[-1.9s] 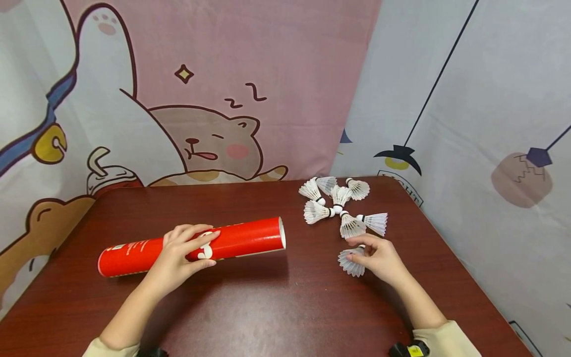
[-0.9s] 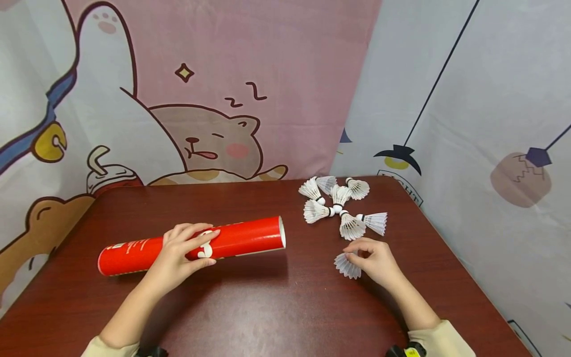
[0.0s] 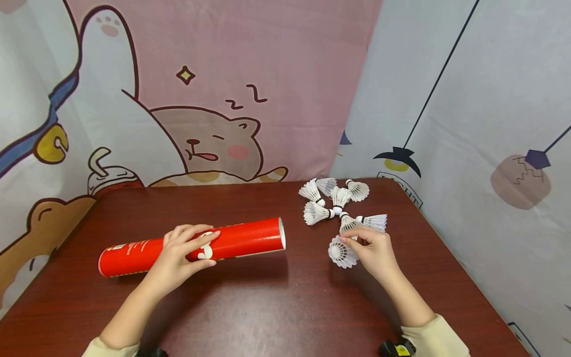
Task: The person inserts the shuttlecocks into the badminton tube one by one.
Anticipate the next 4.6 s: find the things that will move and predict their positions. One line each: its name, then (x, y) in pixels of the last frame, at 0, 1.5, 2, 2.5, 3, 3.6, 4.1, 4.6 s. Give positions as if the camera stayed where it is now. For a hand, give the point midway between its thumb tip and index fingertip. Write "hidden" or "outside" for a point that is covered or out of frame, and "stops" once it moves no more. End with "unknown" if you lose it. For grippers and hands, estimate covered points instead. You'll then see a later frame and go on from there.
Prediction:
white shuttlecock: (342, 251) (304, 233) (295, 234) (289, 236) hidden hidden hidden hidden
right hand: (349, 239) (317, 217) (305, 221) (297, 228) (289, 232) (287, 231) (312, 220) (340, 213)

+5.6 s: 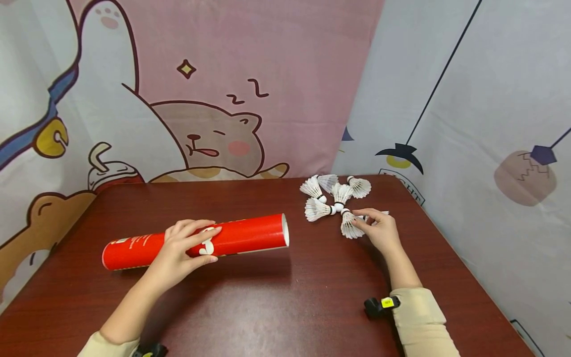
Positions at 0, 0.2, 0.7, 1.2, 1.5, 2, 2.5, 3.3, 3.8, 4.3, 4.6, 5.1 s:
white shuttlecock: (351, 224) (351, 224) (350, 226) (346, 225) (342, 220) (325, 224) (307, 234) (294, 239) (292, 241) hidden hidden hidden
right hand: (360, 217) (360, 218) (360, 217) (359, 211) (357, 206) (342, 208) (324, 217) (302, 230) (296, 231) (291, 230) (294, 228) (311, 216)

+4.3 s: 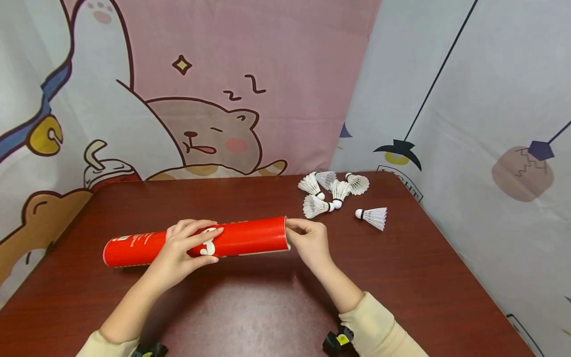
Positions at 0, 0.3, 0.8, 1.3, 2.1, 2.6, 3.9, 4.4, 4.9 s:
white shuttlecock: (373, 217) (373, 217) (373, 217) (373, 217) (373, 217) (372, 217) (362, 205) (354, 196) (333, 201)
right hand: (289, 227) (292, 226) (309, 213) (354, 198) (392, 203) (390, 211) (381, 202) (375, 195) (355, 199)

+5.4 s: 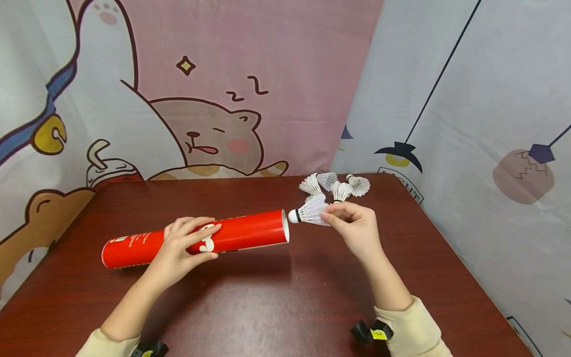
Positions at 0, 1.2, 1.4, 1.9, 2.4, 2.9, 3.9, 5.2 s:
white shuttlecock: (310, 212) (289, 224) (287, 224) hidden hidden hidden hidden hidden
right hand: (331, 214) (296, 236) (294, 236) (290, 237) (303, 224) (322, 211) (321, 203) (328, 206)

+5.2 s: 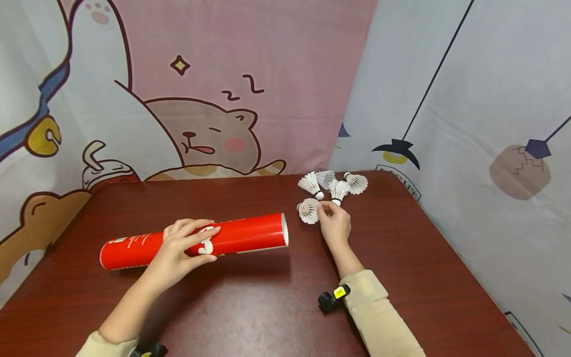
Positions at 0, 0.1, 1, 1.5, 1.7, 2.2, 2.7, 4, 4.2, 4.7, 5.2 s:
white shuttlecock: (309, 210) (308, 210) (308, 208) (307, 218) (305, 221) (295, 233) (290, 234) hidden hidden hidden hidden
right hand: (326, 204) (325, 204) (328, 201) (329, 208) (327, 212) (310, 221) (298, 223) (291, 219) (301, 212) (339, 188) (350, 183)

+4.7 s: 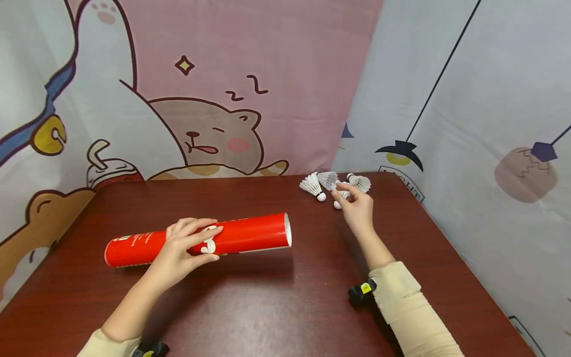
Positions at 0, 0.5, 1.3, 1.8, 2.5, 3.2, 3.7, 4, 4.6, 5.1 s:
white shuttlecock: (340, 196) (340, 195) (329, 202) (328, 200) (329, 199) (311, 212) (296, 223) (292, 223) (287, 222) hidden
right hand: (342, 189) (352, 184) (347, 198) (345, 201) (350, 202) (335, 216) (315, 231) (305, 237) (295, 237) (290, 235)

